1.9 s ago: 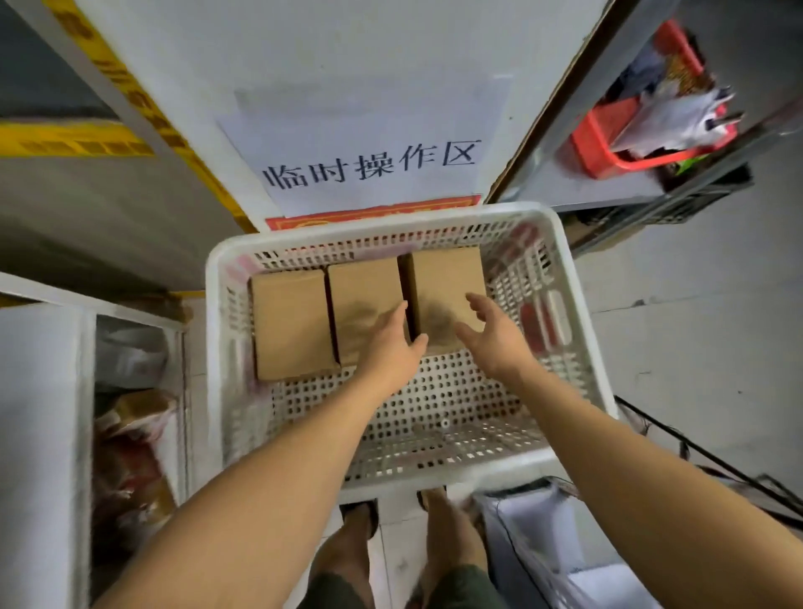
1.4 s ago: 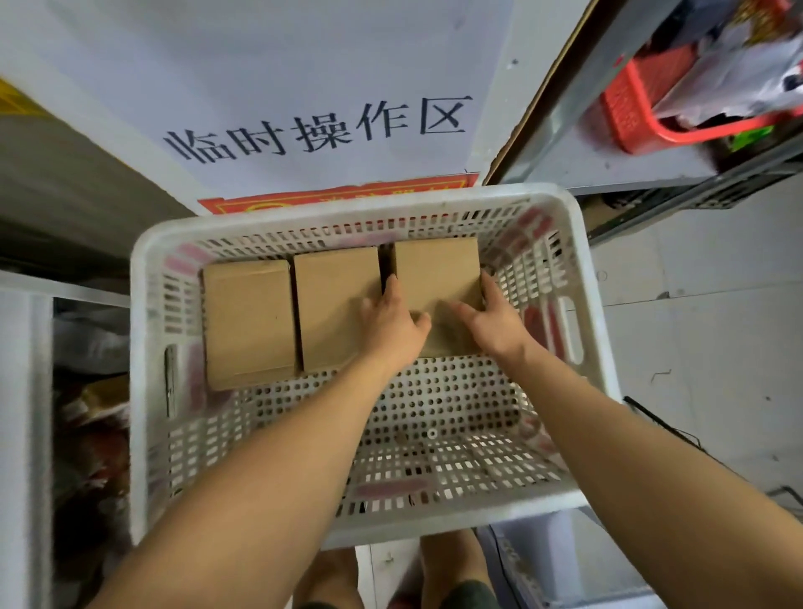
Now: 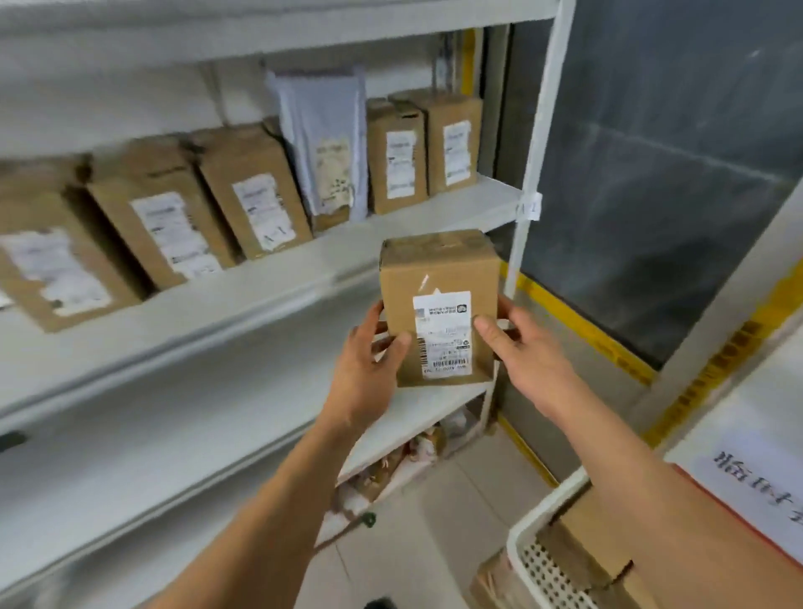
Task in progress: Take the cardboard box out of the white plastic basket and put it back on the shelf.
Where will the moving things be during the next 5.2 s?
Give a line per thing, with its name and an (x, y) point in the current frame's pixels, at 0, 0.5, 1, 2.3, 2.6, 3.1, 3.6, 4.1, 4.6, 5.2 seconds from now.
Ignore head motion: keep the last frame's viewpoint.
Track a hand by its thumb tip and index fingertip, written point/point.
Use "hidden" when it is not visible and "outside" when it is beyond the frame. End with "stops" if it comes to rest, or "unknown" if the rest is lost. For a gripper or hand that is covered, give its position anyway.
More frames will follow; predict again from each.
brown cardboard box with white shipping label: (440, 309) (75, 299) outside outside outside stops
brown cardboard box labeled A-1: (646, 590) (646, 590) (646, 590) (646, 590) (646, 590) (646, 590) (646, 590) (646, 590) (678, 587) (733, 552)
left hand: (408, 331)/(394, 298) outside outside outside outside (252, 339)/(257, 324) (560, 456)/(565, 434) (657, 572)/(653, 532) (677, 586)/(662, 540) (695, 494)/(693, 502)
right hand: (480, 313)/(485, 286) (134, 302)/(128, 266) outside outside outside (321, 353)/(330, 333) (600, 507)/(620, 496) (694, 602)/outside (704, 608)/outside (781, 582)/(764, 592)

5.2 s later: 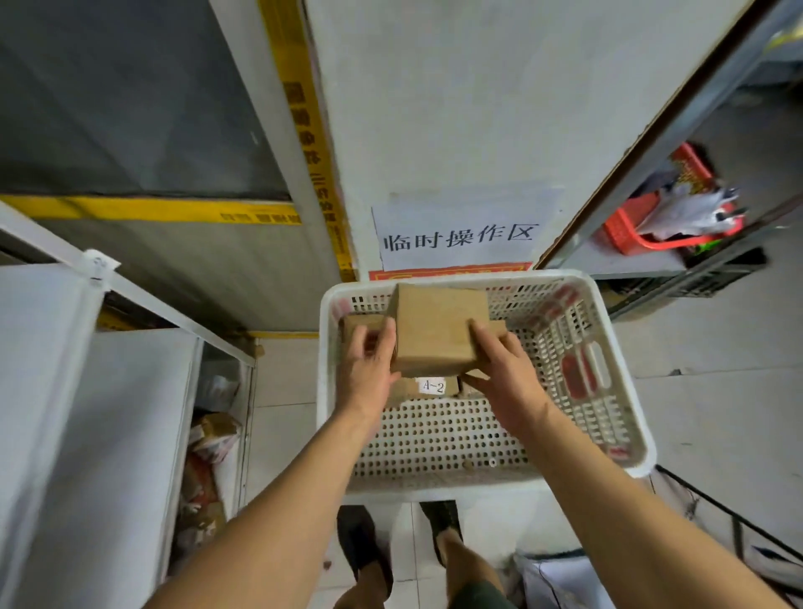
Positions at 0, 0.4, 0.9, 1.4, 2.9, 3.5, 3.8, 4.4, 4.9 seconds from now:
brown cardboard box labeled A-1: (440, 329) (292, 339) hidden hidden hidden hidden hidden hidden hidden
left hand: (389, 321)/(393, 325) (188, 305)/(247, 302) unknown
right hand: (474, 327)/(471, 336) (384, 400)/(372, 329) outside unknown

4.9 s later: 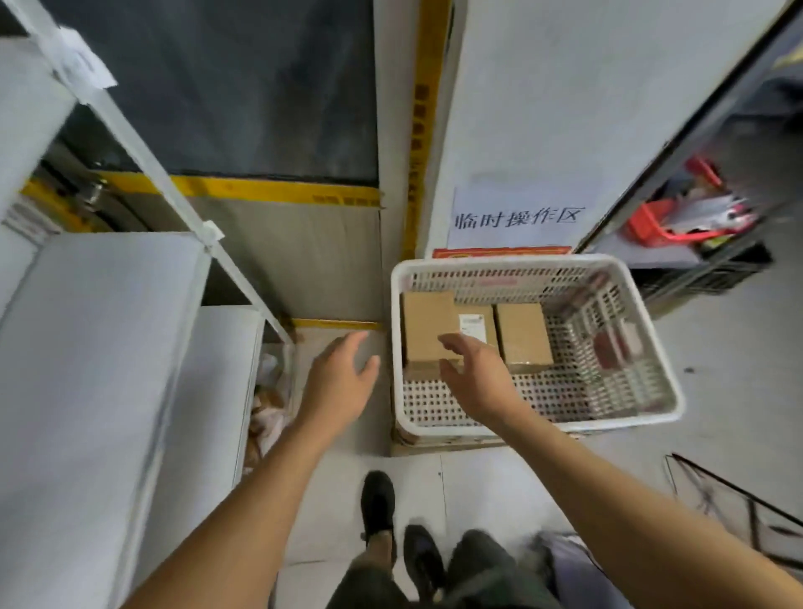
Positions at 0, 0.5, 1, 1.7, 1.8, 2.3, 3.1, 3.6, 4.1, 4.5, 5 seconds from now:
cardboard box with A-1 and 0180 stickers: (429, 329) (429, 329) (446, 326) (403, 253) (371, 257) outside hidden hidden hidden hidden hidden
left hand: (377, 355)/(366, 327) (441, 343)/(411, 329) (453, 324)/(427, 312) (338, 231)/(343, 233) (345, 269)/(285, 233) unknown
right hand: (441, 361)/(439, 337) (460, 342)/(470, 327) (474, 339)/(473, 313) (447, 237)/(434, 165) (411, 234)/(394, 160) unknown

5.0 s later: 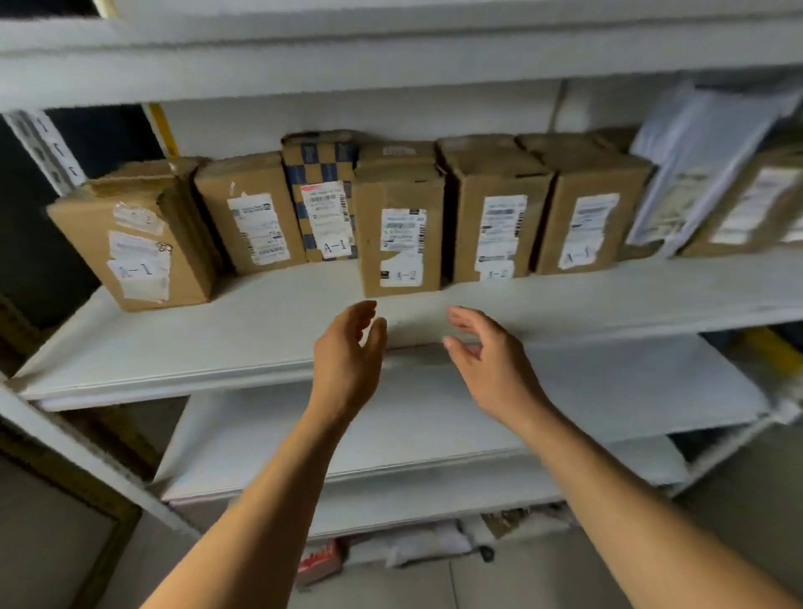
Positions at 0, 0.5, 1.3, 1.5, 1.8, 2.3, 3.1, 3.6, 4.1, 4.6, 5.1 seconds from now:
brown cardboard box with barcode label: outside outside outside outside outside outside outside outside (484, 285) (239, 256) (215, 237)
left hand: (382, 321)/(375, 305) outside/(796, 502) outside outside outside outside outside outside (442, 346)/(404, 279) (237, 311)/(196, 259) (214, 277)/(184, 246)
right hand: (448, 339)/(449, 311) outside outside outside outside outside outside outside (520, 338)/(536, 265) (295, 301)/(299, 243) (266, 278)/(284, 236)

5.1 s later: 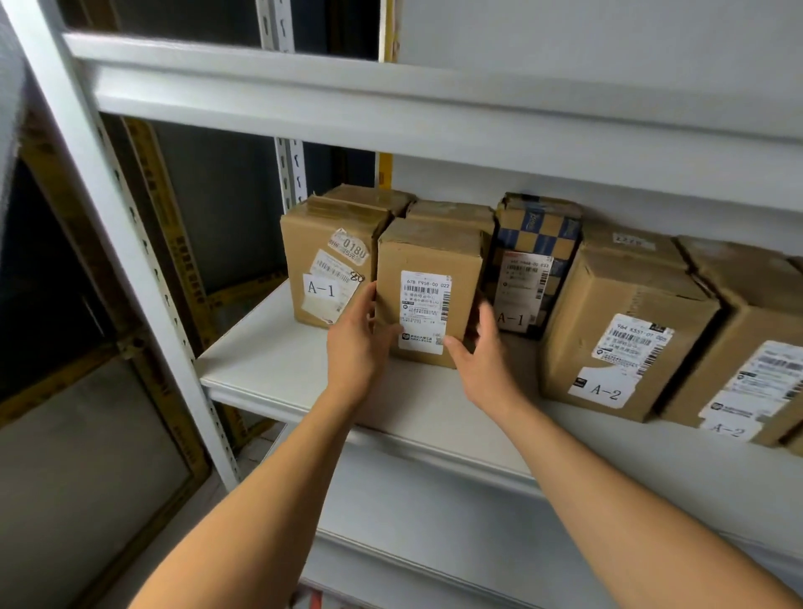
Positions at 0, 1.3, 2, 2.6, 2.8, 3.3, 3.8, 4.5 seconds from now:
brown cardboard box with barcode label: (428, 293) (402, 283) stops
left hand: (401, 325)/(389, 288) outside unknown
right hand: (447, 340)/(477, 300) outside unknown

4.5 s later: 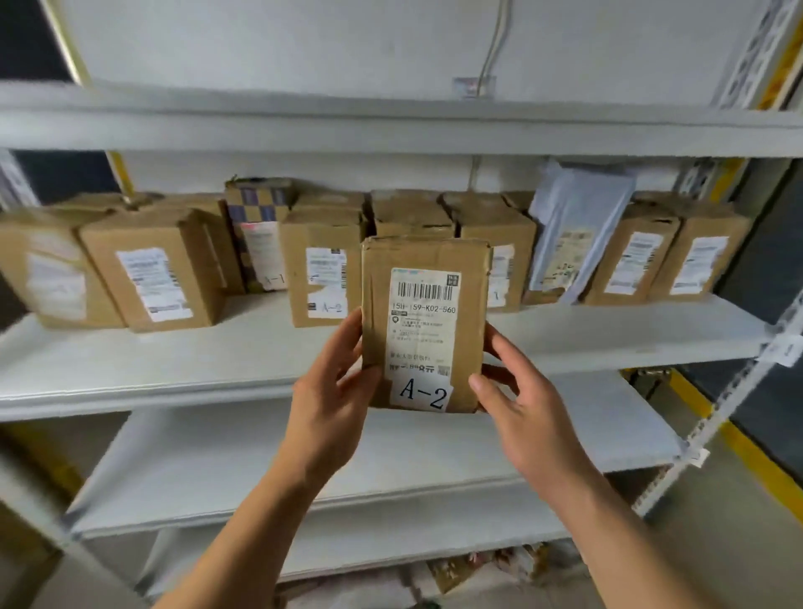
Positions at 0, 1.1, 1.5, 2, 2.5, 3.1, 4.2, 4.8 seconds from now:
brown cardboard box labeled A-2: (425, 325) (239, 274) (239, 270) (228, 266) hidden hidden hidden hidden
left hand: (366, 372)/(365, 311) (208, 311)/(198, 267) (207, 310)/(204, 268) (237, 317)/(231, 312) (573, 486)/(576, 458) outside outside outside
right hand: (476, 374)/(482, 323) (282, 308)/(294, 277) (280, 300)/(292, 277) (324, 327)/(321, 314) (636, 525)/(646, 493) outside outside outside

